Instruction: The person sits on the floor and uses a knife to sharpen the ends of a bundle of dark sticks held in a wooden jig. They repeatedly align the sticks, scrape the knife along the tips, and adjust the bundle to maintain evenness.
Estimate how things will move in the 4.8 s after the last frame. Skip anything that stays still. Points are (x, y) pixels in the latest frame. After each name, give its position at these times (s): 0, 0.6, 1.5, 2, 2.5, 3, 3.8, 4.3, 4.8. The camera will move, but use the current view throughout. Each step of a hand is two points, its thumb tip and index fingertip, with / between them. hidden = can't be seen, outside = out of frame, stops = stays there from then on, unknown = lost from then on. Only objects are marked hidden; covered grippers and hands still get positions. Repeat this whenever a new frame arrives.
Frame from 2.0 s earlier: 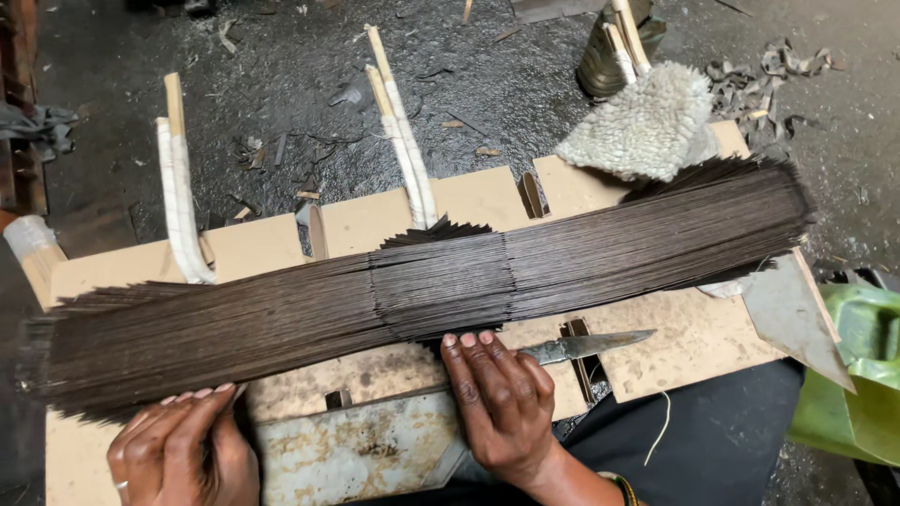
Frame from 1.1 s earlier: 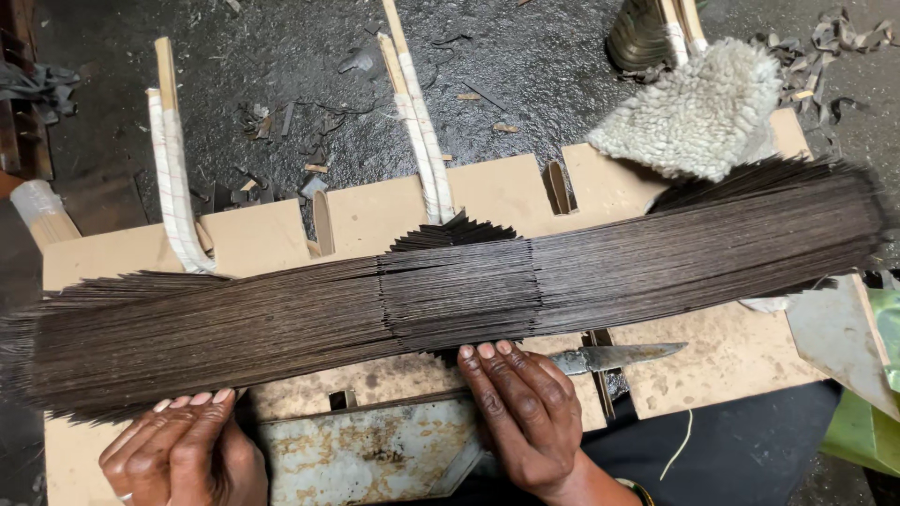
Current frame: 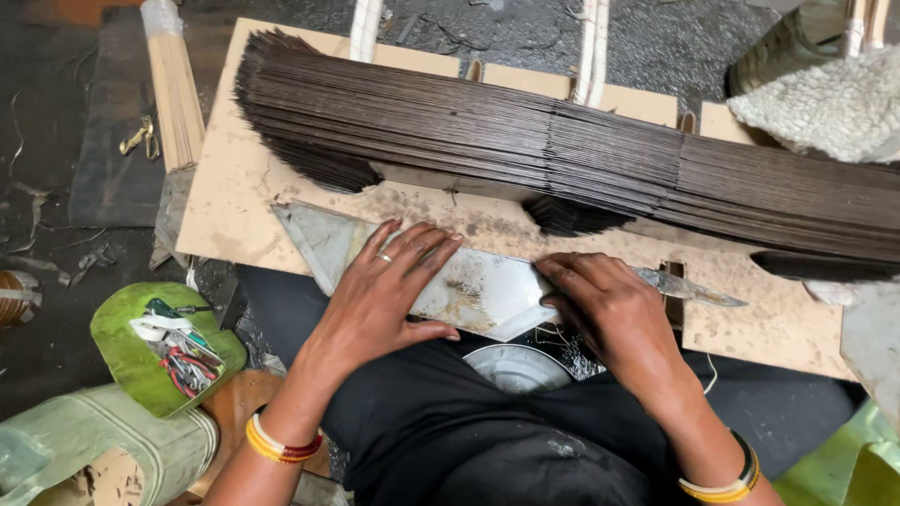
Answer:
rust-stained trapezoid metal sheet: (436, 281) (453, 270) (245, 208) (541, 55) (491, 86) (474, 133) hidden hidden hidden
left hand: (460, 344)/(459, 236) (467, 331)/(463, 232) (171, 297)/(277, 167) (419, 223)/(421, 170) (417, 217)/(433, 173) (413, 219)/(430, 178) (326, 149)/(337, 125) (331, 152)/(328, 137) (338, 160)/(343, 150)
right hand: (554, 304)/(545, 264) (593, 284)/(552, 242) (494, 282)/(490, 216) (623, 211)/(629, 184) (632, 182)/(637, 158) (627, 189)/(629, 177) (586, 195)/(561, 168) (570, 208)/(545, 174) (549, 215)/(533, 186)

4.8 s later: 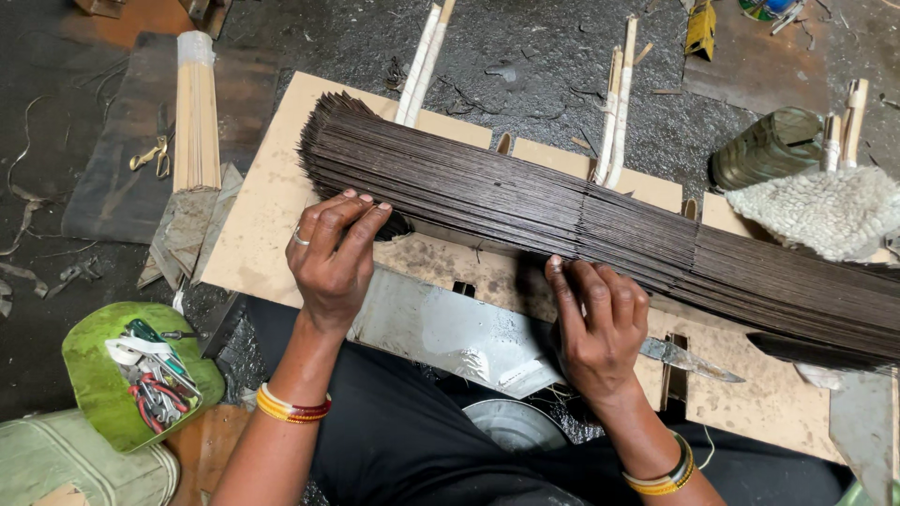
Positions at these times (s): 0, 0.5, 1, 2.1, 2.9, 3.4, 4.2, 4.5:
knife with black wrapped handle: (658, 350) (658, 350) (658, 350) (658, 350) (658, 350) (658, 350) (839, 364) (784, 253)
grey smudged trapezoid metal sheet: (443, 327) (443, 327) (443, 327) (475, 336) (484, 338) (436, 296) (436, 324) (313, 266)
left hand: (374, 211)/(383, 203) (368, 230)/(380, 207) (465, 393)/(481, 286) (471, 380)/(484, 286) (479, 380)/(494, 290) (443, 344)/(411, 246) (416, 333)/(438, 304) (295, 308)/(270, 289)
right hand: (566, 281)/(554, 253) (562, 284)/(556, 254) (565, 374)/(561, 330) (569, 368)/(560, 323) (579, 364)/(573, 323) (661, 352)/(682, 321) (766, 418)/(777, 398) (751, 368)/(780, 341)

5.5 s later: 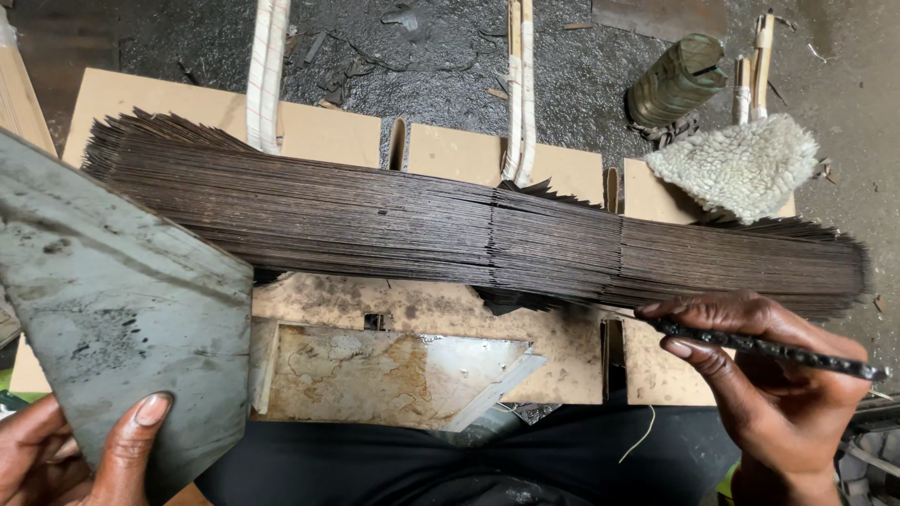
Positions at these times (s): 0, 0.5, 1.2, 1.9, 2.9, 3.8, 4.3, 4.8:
knife with black wrapped handle: (692, 333) (650, 332) (650, 349) (707, 331) (539, 299) (696, 339) (683, 401) (729, 408)
grey smudged trapezoid metal sheet: (120, 309) (149, 297) (183, 301) (209, 293) (225, 303) (363, 251) (648, 189) (784, 281)
left hand: (151, 392)/(120, 370) (169, 395)/(135, 377) (185, 393)/(147, 375) (213, 388)/(175, 373) (210, 401)/(174, 373) (295, 367)/(263, 316) (474, 313)/(465, 267) (635, 304)/(657, 270)
right hand: (686, 337)/(692, 316) (677, 345)/(681, 316) (668, 354)/(672, 355) (703, 351)/(720, 354) (605, 316)/(616, 287) (645, 339)/(648, 317) (636, 371)/(638, 367) (620, 385)/(616, 377)

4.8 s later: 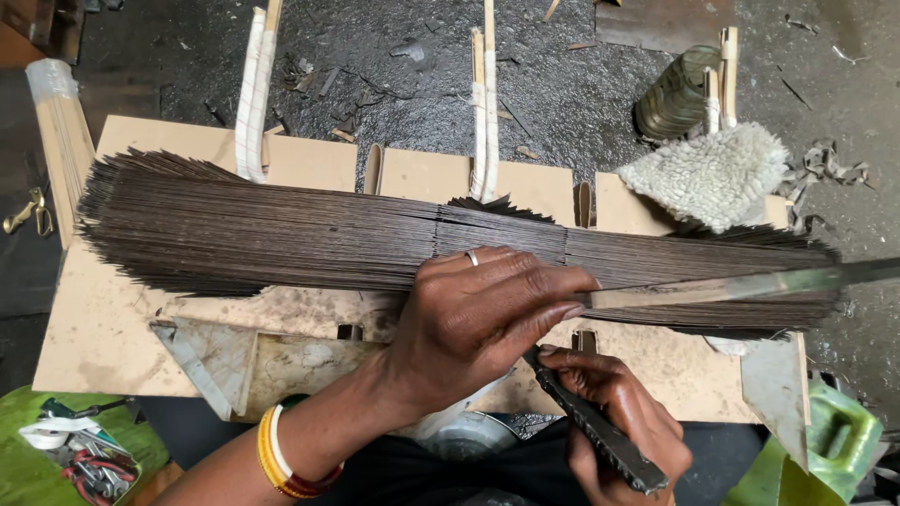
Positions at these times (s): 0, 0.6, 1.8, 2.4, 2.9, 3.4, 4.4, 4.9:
knife with black wrapped handle: (577, 408) (575, 415) (571, 411) (568, 412) (561, 415) (671, 389) (683, 337) (649, 348)
grey smudged trapezoid metal sheet: (703, 290) (737, 343) (759, 359) (764, 398) (752, 379) (724, 340) (174, 373) (193, 376)
left hand: (569, 314)/(582, 281) (586, 343)/(606, 313) (591, 346)/(615, 314) (588, 357)/(617, 337) (579, 351)/(610, 331) (547, 325)/(568, 304) (224, 449)/(198, 416) (240, 447)/(223, 412)
right hand: (582, 398)/(575, 390) (582, 398)/(574, 376) (573, 398)/(572, 379) (576, 396)/(570, 378) (563, 413)/(564, 385) (662, 396)/(684, 385) (671, 336)/(683, 337) (648, 342)/(652, 324)

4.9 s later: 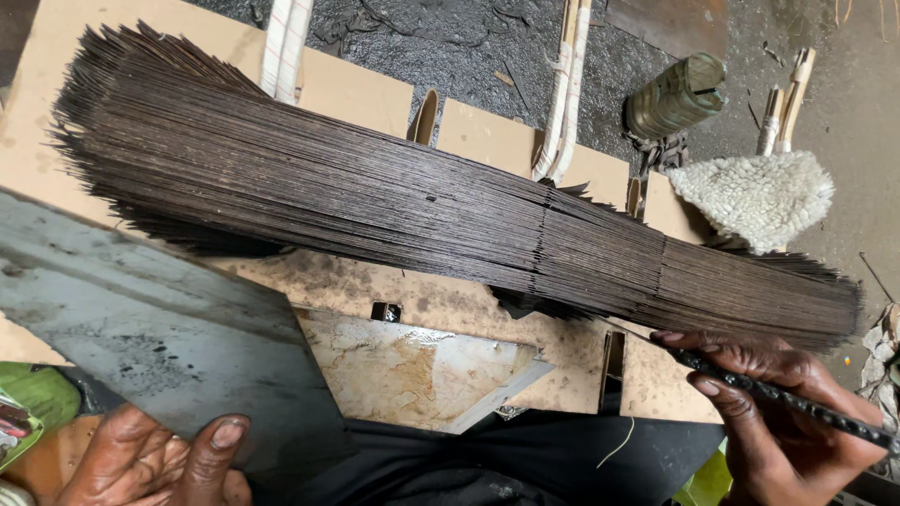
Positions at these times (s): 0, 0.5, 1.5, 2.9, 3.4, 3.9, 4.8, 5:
knife with black wrapped handle: (717, 372) (690, 336) (705, 425) outside outside outside outside outside
grey smudged trapezoid metal sheet: (162, 337) (168, 326) (892, 213) (758, 361) (767, 361) (777, 363) hidden hidden
left hand: (221, 426)/(199, 383) (234, 426)/(208, 384) (648, 336)/(656, 288) (674, 342)/(733, 336) (689, 350)/(724, 339) (705, 347)/(726, 341) (683, 344)/(709, 339) (681, 344)/(711, 339)
right hand: (714, 366)/(728, 351) (675, 349)/(677, 320) (660, 387)/(660, 390) outside outside outside (873, 438)/(886, 439) (868, 428)/(892, 432)

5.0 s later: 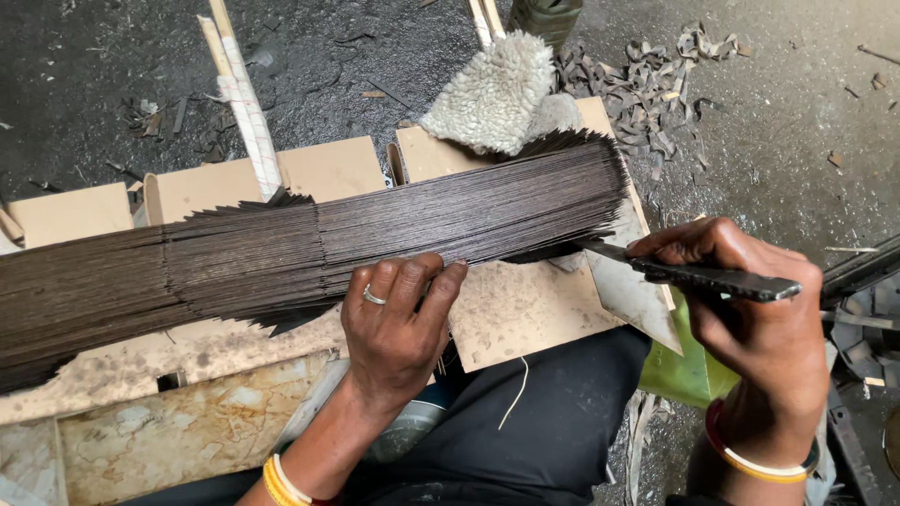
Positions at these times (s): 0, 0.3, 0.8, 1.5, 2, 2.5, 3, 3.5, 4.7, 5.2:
knife with black wrapped handle: (672, 271) (657, 264) (644, 305) (649, 302) (631, 232) (530, 301) (460, 348) (480, 321) stops
left hand: (444, 279)/(458, 262) (441, 276)/(457, 261) (449, 274)/(458, 264) (453, 281)/(456, 274) (468, 267)/(462, 278) (478, 274)/(468, 273) (452, 281)/(443, 282) (458, 273)/(452, 279) (464, 286)/(456, 288) (443, 275)/(446, 289)
right hand: (681, 269)/(689, 264) (672, 258)/(672, 256) (672, 289)/(665, 295) (662, 283)/(661, 291) (656, 228)/(653, 202) (614, 328)/(575, 291) (490, 340)/(481, 300) (550, 254)/(547, 243) (524, 249)/(528, 252) (520, 251)/(528, 254)

